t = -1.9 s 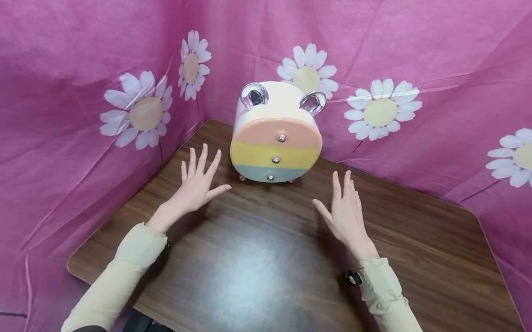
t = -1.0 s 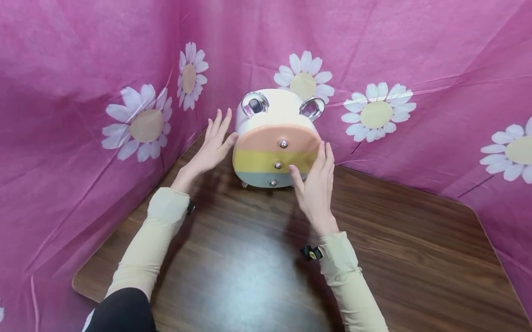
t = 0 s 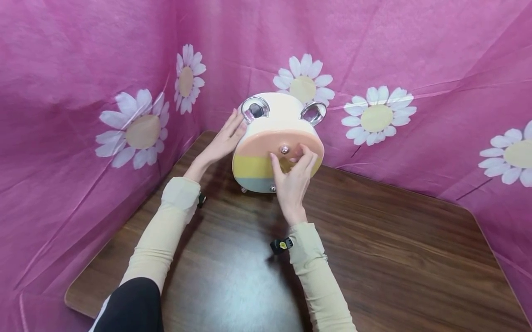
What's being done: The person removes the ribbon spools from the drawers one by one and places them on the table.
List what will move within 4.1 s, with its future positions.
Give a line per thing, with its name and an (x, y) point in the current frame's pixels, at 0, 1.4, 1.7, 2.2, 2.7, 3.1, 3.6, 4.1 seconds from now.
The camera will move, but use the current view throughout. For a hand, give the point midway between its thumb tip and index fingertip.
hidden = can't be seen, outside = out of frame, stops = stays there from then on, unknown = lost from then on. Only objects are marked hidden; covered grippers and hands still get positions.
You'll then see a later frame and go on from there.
peach drawer with silver knob: (281, 145) (280, 145) (282, 150) (287, 160) (290, 173) (290, 181) (290, 185) (288, 186)
right hand: (291, 148) (289, 149) (291, 155) (297, 165) (301, 179) (301, 188) (301, 192) (312, 192)

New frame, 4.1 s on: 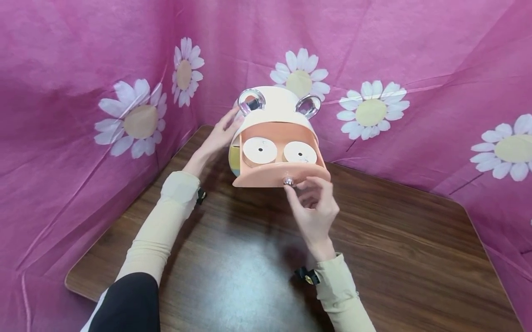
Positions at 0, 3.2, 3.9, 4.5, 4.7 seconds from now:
white ribbon spool: (260, 150) (265, 147) (295, 132) (350, 141) (358, 146)
right hand: (305, 182) (269, 150) (299, 135) (355, 145) (363, 150)

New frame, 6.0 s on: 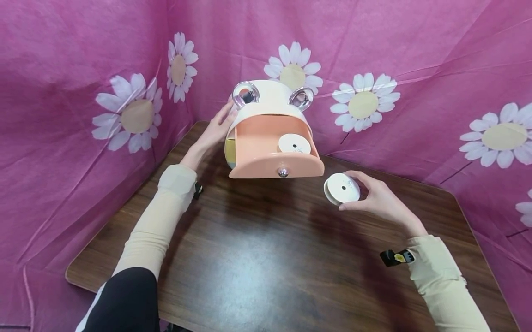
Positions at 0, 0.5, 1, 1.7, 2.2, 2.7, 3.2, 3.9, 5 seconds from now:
white ribbon spool: (343, 189) (327, 204) (319, 212) (315, 214) stops
right hand: (347, 193) (332, 209) (323, 215) (320, 217) (318, 218) (323, 211) (345, 160) (309, 142) (295, 145)

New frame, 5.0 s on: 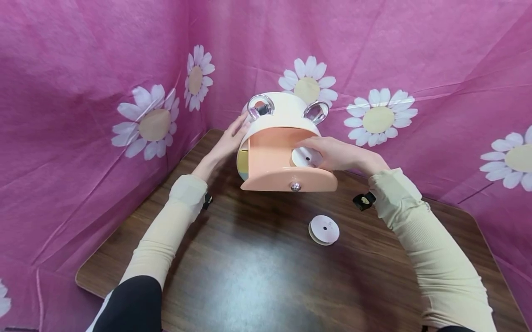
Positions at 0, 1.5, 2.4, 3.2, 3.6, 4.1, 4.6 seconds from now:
white ribbon spool: (307, 159) (325, 150) (366, 172) (389, 210) (389, 227) (385, 241) (378, 245)
right hand: (308, 157) (327, 152) (368, 173) (390, 213) (390, 230) (386, 245) (378, 248)

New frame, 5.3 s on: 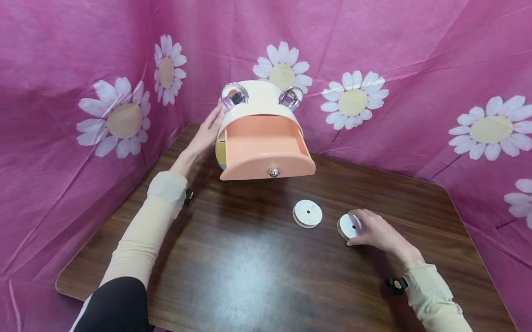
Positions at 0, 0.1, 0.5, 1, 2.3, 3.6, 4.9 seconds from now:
peach drawer with silver knob: (268, 167) (268, 167) (268, 167) (268, 167) (268, 163) (260, 132) (260, 130)
right hand: (355, 232) (355, 232) (354, 230) (330, 204) (277, 169) (269, 137) (267, 135)

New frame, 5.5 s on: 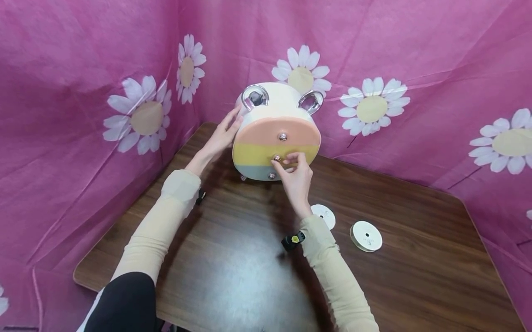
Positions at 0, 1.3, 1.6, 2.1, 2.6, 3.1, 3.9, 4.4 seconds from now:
yellow drawer with silver knob: (275, 155) (276, 156) (275, 157) (276, 158) (276, 159) (277, 162) (278, 166) (278, 170)
right hand: (285, 158) (281, 157) (282, 159) (282, 160) (283, 162) (284, 165) (285, 170) (286, 174)

